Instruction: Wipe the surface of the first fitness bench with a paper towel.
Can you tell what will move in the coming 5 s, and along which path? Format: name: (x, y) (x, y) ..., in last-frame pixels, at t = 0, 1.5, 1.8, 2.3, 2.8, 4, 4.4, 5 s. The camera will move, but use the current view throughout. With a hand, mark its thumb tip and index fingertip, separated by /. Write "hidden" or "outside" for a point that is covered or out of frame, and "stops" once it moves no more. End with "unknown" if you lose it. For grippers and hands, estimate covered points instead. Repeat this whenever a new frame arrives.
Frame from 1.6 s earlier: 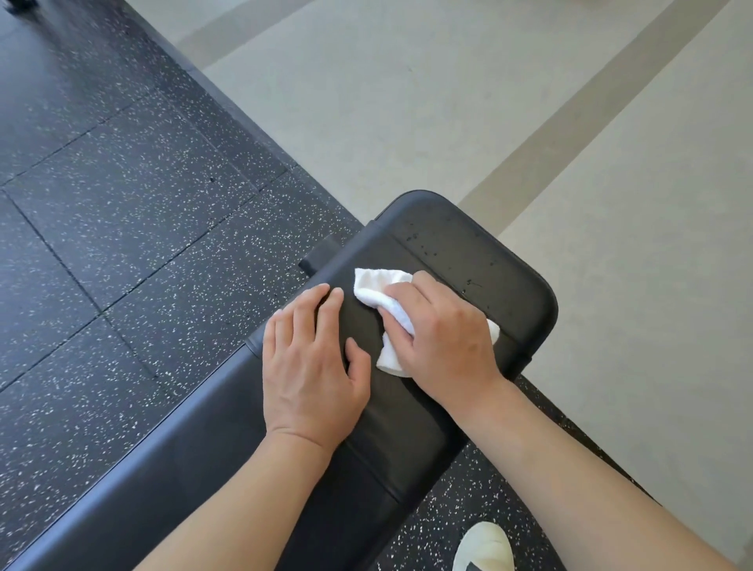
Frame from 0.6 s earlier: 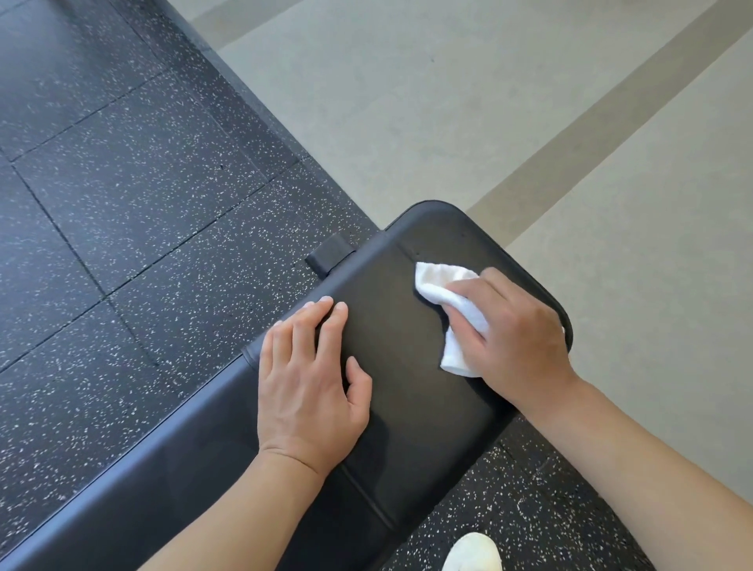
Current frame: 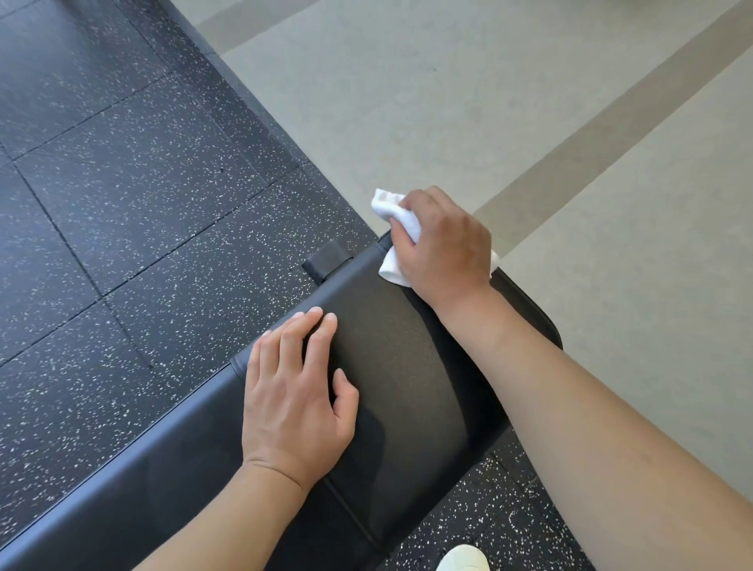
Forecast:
white paper towel: (405, 231) (476, 347) (395, 253) (469, 259) (368, 227) (506, 268) (463, 232) (543, 305)
left hand: (334, 370)/(321, 321) (335, 367)/(320, 319) (334, 369)/(321, 320) (339, 337)/(327, 304) (353, 267)/(348, 286) (351, 270)/(345, 275) (351, 264)/(346, 275) (354, 262)/(344, 275)
right hand: (399, 217)/(406, 215) (480, 343)/(480, 340) (395, 249)/(402, 245) (467, 258)/(470, 250) (354, 215)/(363, 216) (498, 247)/(508, 269) (457, 208)/(468, 233) (549, 283)/(545, 299)

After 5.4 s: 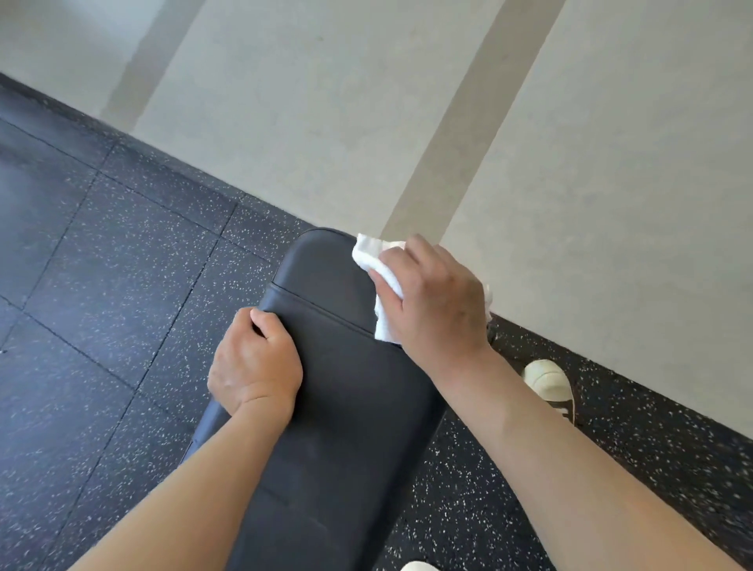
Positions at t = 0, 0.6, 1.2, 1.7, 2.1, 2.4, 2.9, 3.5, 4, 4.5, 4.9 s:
white paper towel: (386, 280) (308, 419) (258, 359) (247, 435) (212, 469) outside outside outside outside outside hidden
left hand: (247, 317)/(265, 338) (231, 466)/(212, 417) outside/(210, 567) outside/(214, 562) outside/(219, 557) outside outside outside outside outside unknown
right hand: (387, 266)/(398, 271) (304, 422)/(316, 421) (264, 357)/(253, 346) (246, 428)/(242, 423) (208, 468)/(213, 455) outside outside outside/(198, 560) outside outside unknown

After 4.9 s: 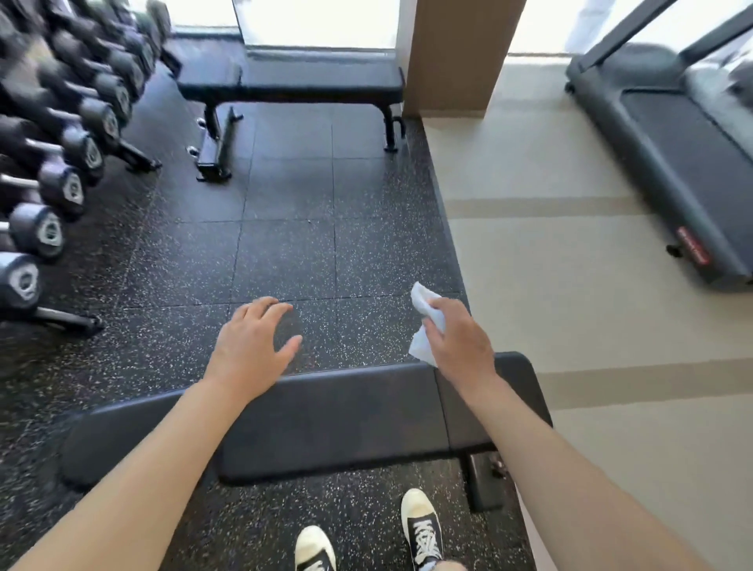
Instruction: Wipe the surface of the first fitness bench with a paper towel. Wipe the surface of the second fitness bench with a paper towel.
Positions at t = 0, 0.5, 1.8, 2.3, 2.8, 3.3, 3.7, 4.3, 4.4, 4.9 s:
white paper towel: (428, 320) (409, 209) outside outside outside outside outside outside outside outside
left hand: (296, 337)/(285, 305) (207, 219)/(185, 177) outside unknown
right hand: (426, 320)/(429, 306) (404, 189)/(410, 182) outside unknown

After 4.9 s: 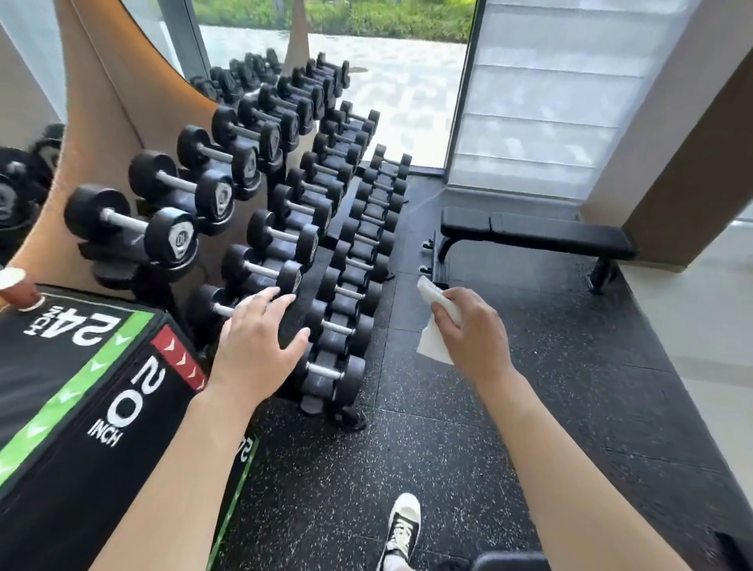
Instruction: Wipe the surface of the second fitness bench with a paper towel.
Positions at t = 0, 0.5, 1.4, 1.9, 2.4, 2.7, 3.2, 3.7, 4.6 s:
white paper towel: (437, 317) (495, 240) (547, 189) (514, 150) (521, 132) (536, 120) (519, 116) (485, 111) (461, 183)
left hand: (304, 330)/(290, 296) (401, 232)/(392, 208) (478, 178)/(474, 162) (458, 146)/(453, 135) (469, 130)/(463, 120) (491, 118)/(483, 109) (481, 114)/(474, 107) (452, 109)/(447, 104) (443, 179)/(438, 177)
right hand: (439, 304)/(441, 301) (499, 229)/(500, 230) (550, 181)/(551, 182) (516, 142)/(517, 144) (523, 126)/(524, 126) (537, 113)/(538, 116) (520, 111)/(520, 113) (486, 106)/(486, 108) (459, 181)/(460, 181)

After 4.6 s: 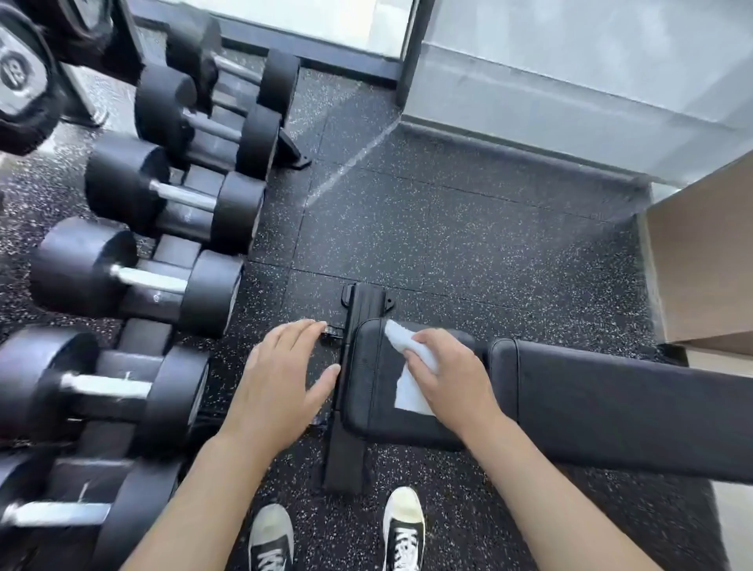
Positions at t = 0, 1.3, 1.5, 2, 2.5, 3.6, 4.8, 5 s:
white paper towel: (413, 365) (372, 327) (364, 350) (390, 334) (453, 346) (402, 397) (395, 396) (440, 425)
left hand: (334, 362)/(321, 321) (369, 431)/(344, 373) (368, 430)/(343, 376) (369, 403)/(352, 360) (369, 356)/(359, 329) (368, 358)/(359, 330) (370, 360)/(365, 331) (388, 375)/(409, 354)
right hand: (408, 352)/(412, 345) (372, 324)/(377, 324) (366, 351)/(367, 346) (391, 334)/(391, 326) (455, 343)/(454, 333) (403, 395)/(403, 380) (393, 396)/(397, 380) (442, 425)/(442, 410)

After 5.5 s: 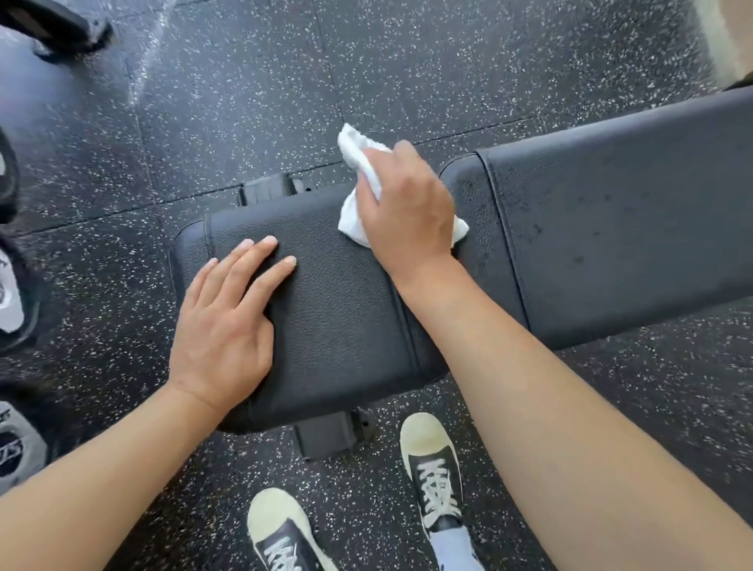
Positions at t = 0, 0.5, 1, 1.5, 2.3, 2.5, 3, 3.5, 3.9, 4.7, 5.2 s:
white paper towel: (365, 186) (373, 284) (307, 334) (303, 199) (230, 226) (229, 218) (232, 219) (301, 198) (169, 313) (195, 348) (361, 281)
left hand: (255, 315)/(283, 259) (255, 313)/(280, 257) (240, 300)/(231, 256) (252, 289)/(235, 250) (258, 296)/(240, 252) (258, 295)/(239, 251) (257, 292)/(241, 251) (261, 325)/(250, 268) (283, 445)/(265, 375) (266, 485)/(270, 420) (292, 303)/(305, 260)
right hand: (367, 170)/(372, 161) (375, 285)/(374, 258) (305, 337)/(294, 305) (283, 163)/(309, 184) (200, 196)/(232, 207) (192, 189)/(230, 206) (206, 194)/(242, 206) (276, 182)/(299, 190) (119, 316)/(161, 306) (186, 347)/(189, 331) (361, 269)/(359, 250)

